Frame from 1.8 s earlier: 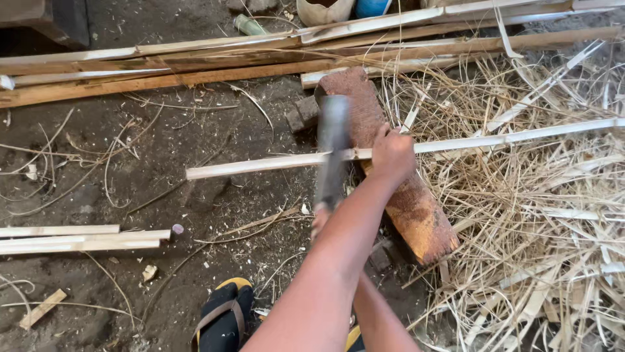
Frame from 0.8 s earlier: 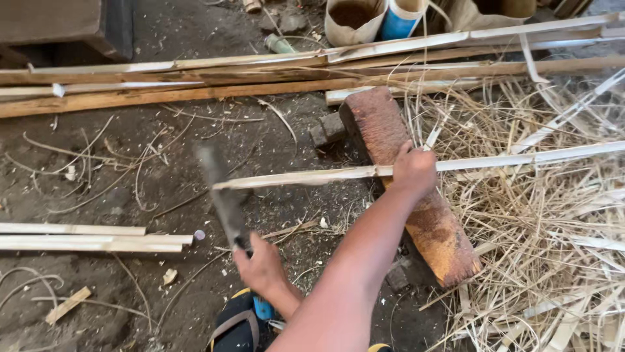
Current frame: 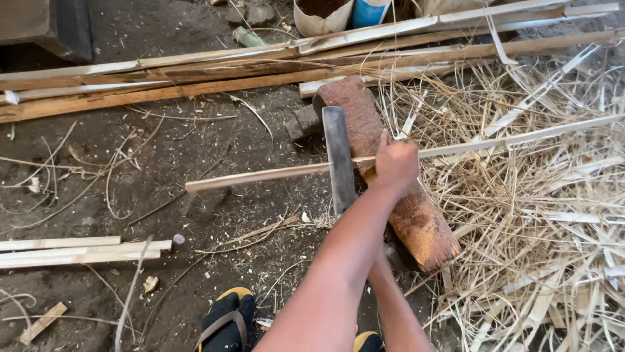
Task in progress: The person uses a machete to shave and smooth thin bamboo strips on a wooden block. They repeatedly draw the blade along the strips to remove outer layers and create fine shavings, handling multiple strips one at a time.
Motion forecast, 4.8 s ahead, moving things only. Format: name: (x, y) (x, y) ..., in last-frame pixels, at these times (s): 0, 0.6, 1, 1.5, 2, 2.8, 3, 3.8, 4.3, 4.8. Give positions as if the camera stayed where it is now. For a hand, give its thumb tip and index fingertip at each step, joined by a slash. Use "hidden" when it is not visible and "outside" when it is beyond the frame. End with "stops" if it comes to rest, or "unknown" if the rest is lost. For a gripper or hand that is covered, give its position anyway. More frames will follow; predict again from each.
machete with blue handle: (341, 176) (224, 209) (192, 230) (331, 184) (315, 189) (214, 208) (198, 222) (357, 167) (233, 195) (260, 194)
left hand: (409, 160)/(414, 161) (407, 159)/(413, 160) (410, 158)/(415, 163) (411, 163)/(414, 168) (417, 160)/(421, 163) (413, 153)/(420, 161) (416, 149)/(423, 147) (409, 156)/(410, 157) stops
right hand: (339, 219)/(338, 218) (246, 238)/(251, 238) (218, 258)/(226, 258) (354, 237)/(352, 236) (296, 227)/(298, 228) (225, 243)/(232, 246) (219, 261)/(225, 260) (335, 222)/(338, 219) (253, 228)/(258, 228) (258, 235)/(260, 235)

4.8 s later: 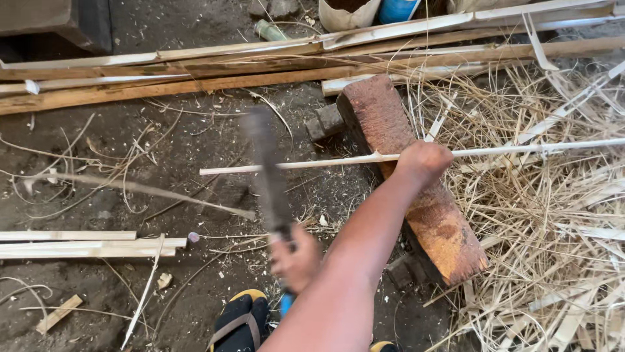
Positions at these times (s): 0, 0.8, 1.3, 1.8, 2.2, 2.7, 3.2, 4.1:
machete with blue handle: (273, 196) (218, 199) (442, 250) (416, 277) (376, 306) (435, 285) (391, 299) (495, 286)
long thin bamboo strip: (444, 154) (447, 149) (542, 176) (567, 242) (554, 247) (544, 242) (543, 252) (475, 241)
left hand: (434, 161)/(436, 161) (434, 156)/(435, 163) (370, 151)/(357, 131) (320, 264)/(311, 258) (316, 258)/(310, 254) (304, 262)/(299, 260) (298, 264)/(288, 263) (253, 261)/(239, 259)
right hand: (270, 239)/(272, 239) (230, 235)/(235, 237) (435, 303)/(452, 286) outside outside/(421, 348) (428, 341)/(438, 345) outside/(417, 348) (484, 321)/(495, 331)

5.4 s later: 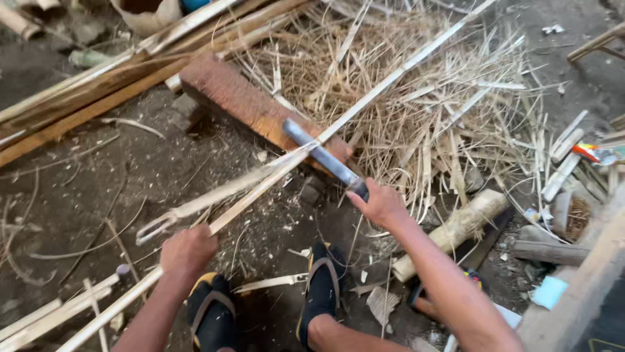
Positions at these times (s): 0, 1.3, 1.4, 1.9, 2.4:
machete with blue handle: (330, 162) (357, 144) (347, 151) (333, 156) (330, 158)
left hand: (217, 237)/(210, 245) (218, 237)/(210, 237) (205, 242)/(197, 242) (200, 253)/(187, 256) (210, 244)/(206, 247)
right hand: (342, 201)/(360, 199) (359, 178)/(377, 177) (352, 182)/(365, 186) (351, 188)/(362, 183) (346, 190)/(364, 191)

